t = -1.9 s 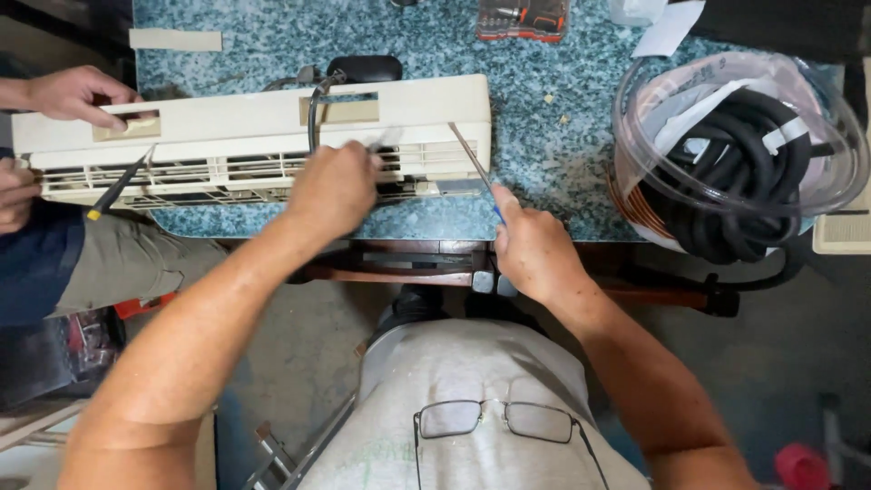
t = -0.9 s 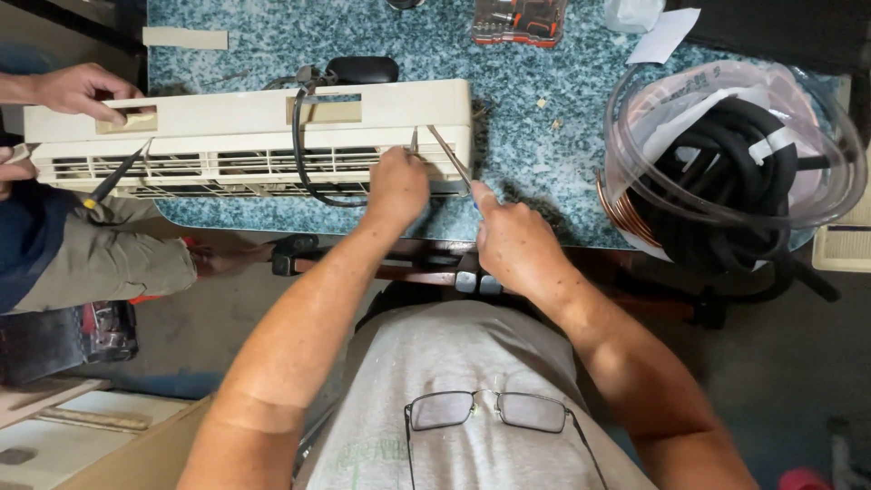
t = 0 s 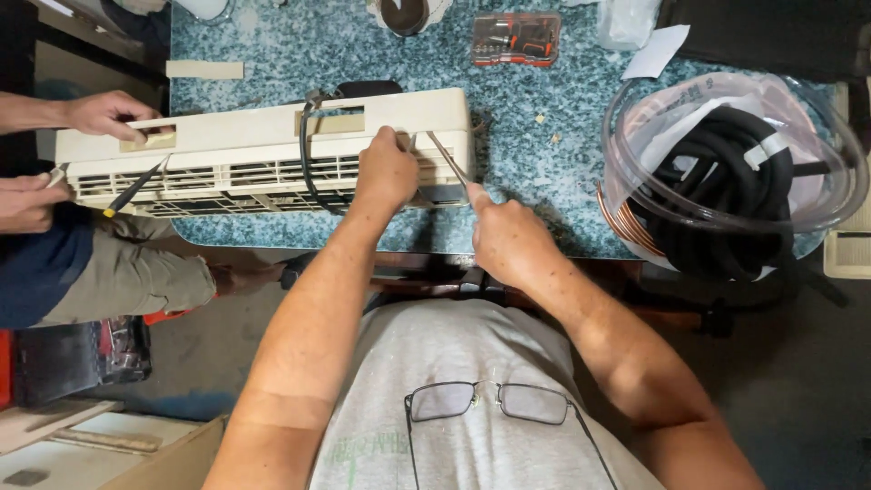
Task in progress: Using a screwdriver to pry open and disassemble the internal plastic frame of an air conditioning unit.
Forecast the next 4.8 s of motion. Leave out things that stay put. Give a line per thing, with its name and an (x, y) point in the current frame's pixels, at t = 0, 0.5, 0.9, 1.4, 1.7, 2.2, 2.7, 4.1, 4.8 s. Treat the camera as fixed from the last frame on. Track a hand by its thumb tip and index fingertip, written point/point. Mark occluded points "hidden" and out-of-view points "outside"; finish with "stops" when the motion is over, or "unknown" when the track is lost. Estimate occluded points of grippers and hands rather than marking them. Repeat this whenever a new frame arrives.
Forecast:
blue-handled flathead screwdriver: (467, 184) (469, 188) (467, 187) (475, 172) (475, 164) (479, 161) (478, 175) (430, 209) (419, 187)
small silver metal screwdriver: (411, 144) (403, 136) (403, 134) (402, 141) (400, 143) (389, 146) (386, 139) (402, 138) (412, 130)
cream plastic air conditioner unit: (267, 154) (265, 155) (263, 152) (266, 156) (265, 157) (265, 161) (260, 162) (355, 173) (357, 176)
left hand: (401, 152)/(399, 152) (401, 150)/(406, 151) (394, 144)/(400, 152) (388, 149)/(399, 157) (390, 150)/(399, 156) (390, 142)/(399, 154) (388, 143)/(406, 144) (404, 134)/(411, 143) (407, 117)/(427, 125)
right hand: (475, 229)/(472, 195) (486, 223)/(478, 189) (483, 221)/(473, 184) (508, 198)/(496, 199) (516, 186)/(505, 204) (522, 174)/(479, 163) (511, 204)/(475, 171) (437, 241)/(437, 203) (434, 229)/(431, 227)

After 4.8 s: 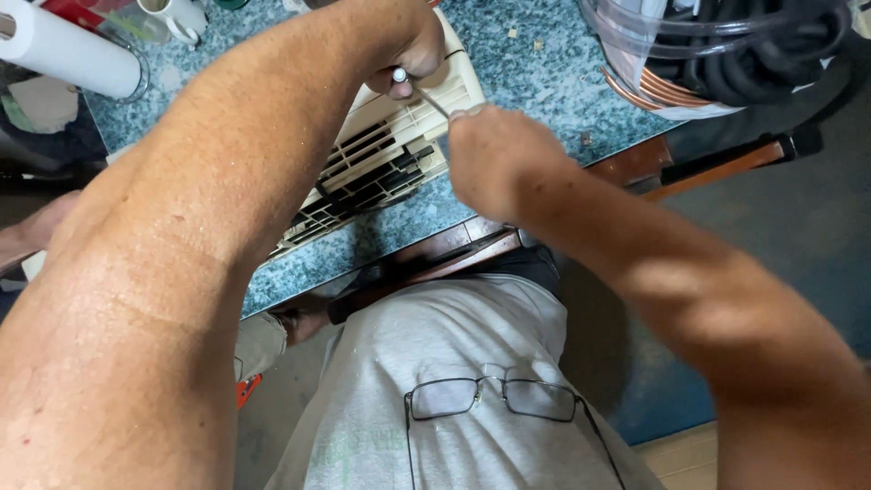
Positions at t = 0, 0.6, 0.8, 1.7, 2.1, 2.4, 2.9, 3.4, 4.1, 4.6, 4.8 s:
blue-handled flathead screwdriver: (445, 114) (440, 116) (451, 115) (448, 125) (464, 144) (443, 108) (457, 94) (459, 87) (466, 96) stops
small silver metal screwdriver: (400, 75) (401, 64) (409, 65) hidden hidden (383, 106) (397, 96) (394, 91) (396, 89) (407, 89) (409, 84)
cream plastic air conditioner unit: (361, 157) (358, 155) (360, 155) (363, 162) (249, 183) (241, 187) stops
left hand: (392, 56)/(411, 66) (395, 54)/(411, 60) (400, 60)/(420, 60) (410, 94)/(411, 91) (443, 96)/(439, 106) (388, 120)/(387, 126) (404, 112)/(402, 116) (400, 108)/(400, 111) (400, 103)/(401, 108) (417, 102)/(413, 104) (417, 96)/(414, 103)
right hand: (484, 150)/(474, 157) (466, 161)/(459, 146) (495, 150)/(466, 140) (470, 154)/(462, 126) (471, 167)/(470, 154) (478, 143)/(465, 111) (490, 114)/(470, 95) (501, 117)/(476, 81) (491, 118)/(469, 82) (493, 120)/(483, 74) (498, 125)/(476, 87)

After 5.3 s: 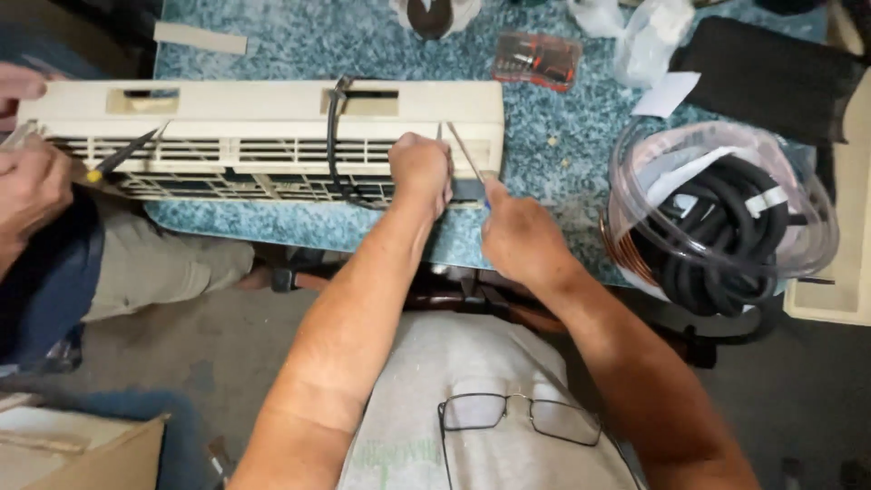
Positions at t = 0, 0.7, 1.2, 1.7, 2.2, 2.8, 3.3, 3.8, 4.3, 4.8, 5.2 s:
blue-handled flathead screwdriver: (478, 176) (477, 163) (488, 145) (490, 140) (468, 180) (461, 174) (457, 176) (469, 167) stops
small silver metal screwdriver: (441, 137) (430, 121) hidden hidden hidden hidden hidden hidden (423, 134) (408, 143) (412, 141)
left hand: (441, 138)/(444, 149) (423, 137)/(428, 134) (422, 138)/(419, 134) (405, 134)/(426, 132) (403, 137)/(426, 132) (399, 134)/(422, 131) (410, 115)/(425, 119) (421, 119)/(426, 123) (417, 143)/(419, 144) (401, 164)/(407, 157) (410, 158)/(417, 143)
right hand: (491, 213)/(491, 178) (490, 197)/(488, 194) (521, 163)/(519, 190) (527, 145)/(528, 178) (480, 216)/(477, 169) (474, 233)/(470, 175) (465, 215)/(468, 168) (475, 212)/(470, 169) (487, 208)/(479, 168) (488, 216)/(485, 167) (491, 217)/(484, 167)

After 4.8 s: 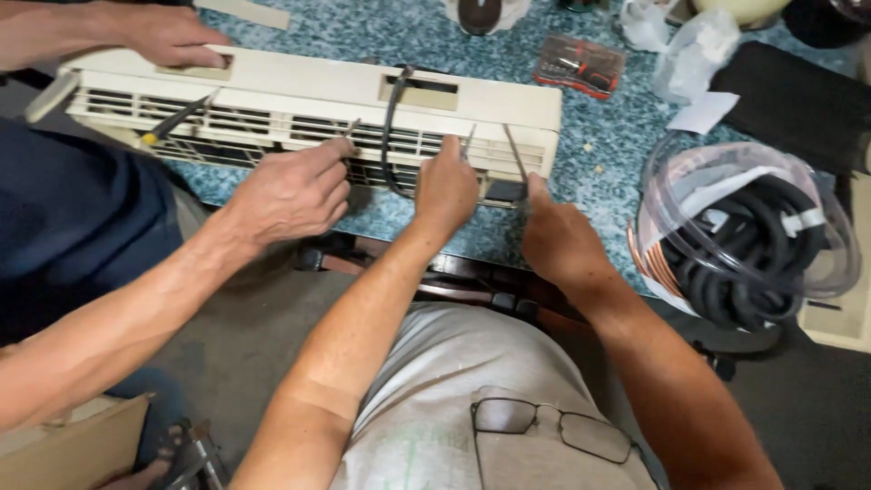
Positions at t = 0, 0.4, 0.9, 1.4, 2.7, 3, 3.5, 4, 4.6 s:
left hand: (458, 163)/(462, 156) (465, 158)/(472, 144) (466, 142)/(476, 143) (471, 157)/(473, 151) (450, 146)/(461, 141) (461, 147)/(468, 141) (455, 145)/(466, 140) (456, 160)/(465, 150) (467, 142)/(473, 134)

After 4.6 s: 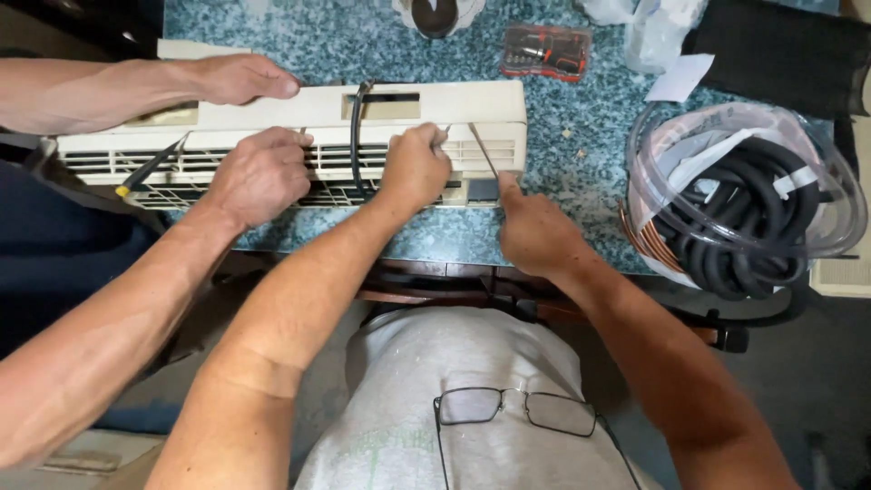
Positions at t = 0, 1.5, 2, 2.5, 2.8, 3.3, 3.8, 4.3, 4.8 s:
blue-handled flathead screwdriver: (497, 176) (523, 157) (529, 151) (509, 185) (516, 175) (507, 171) (508, 170) (504, 174) (500, 172)
left hand: (438, 154)/(443, 144) (431, 135)/(440, 141) (429, 140)/(434, 145) (429, 144)/(441, 147) (431, 155)/(439, 152) (423, 147)/(435, 143) (426, 156)/(434, 148) (422, 154)/(434, 151) (418, 155)/(432, 151)
right hand: (510, 221)/(504, 175) (543, 172)/(515, 151) (544, 166)/(531, 183) (514, 212)/(511, 172) (543, 210)/(519, 168) (520, 204)/(509, 160) (528, 205)/(512, 158) stops

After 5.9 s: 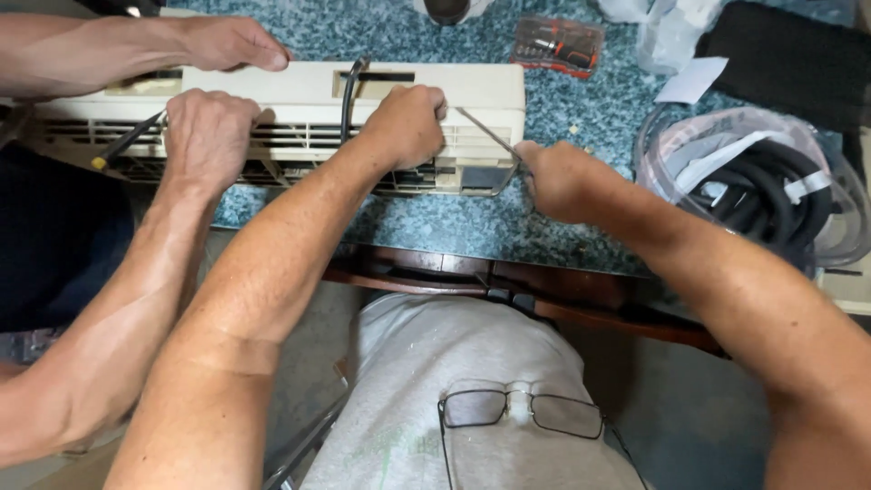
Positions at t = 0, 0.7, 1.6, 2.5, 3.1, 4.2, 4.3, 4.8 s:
blue-handled flathead screwdriver: (512, 150) (499, 160) (496, 168) (498, 164) (499, 160) (495, 168) stops
small silver metal screwdriver: (441, 112) (430, 114) (440, 146) (414, 135) (412, 103) (398, 119) stops
left hand: (416, 137)/(435, 134) (415, 141)/(431, 132) (444, 157)/(442, 133) (415, 145)/(423, 133) (412, 125)/(428, 127) (405, 125)/(412, 126) (409, 135)/(415, 134) (406, 128)/(408, 131)
right hand: (534, 176)/(517, 158) (530, 187)/(527, 193) (521, 189)/(517, 191) (526, 197)/(517, 195) (539, 198)/(515, 199) (522, 197)/(509, 185) (517, 197)/(508, 192) (509, 201)/(509, 207)

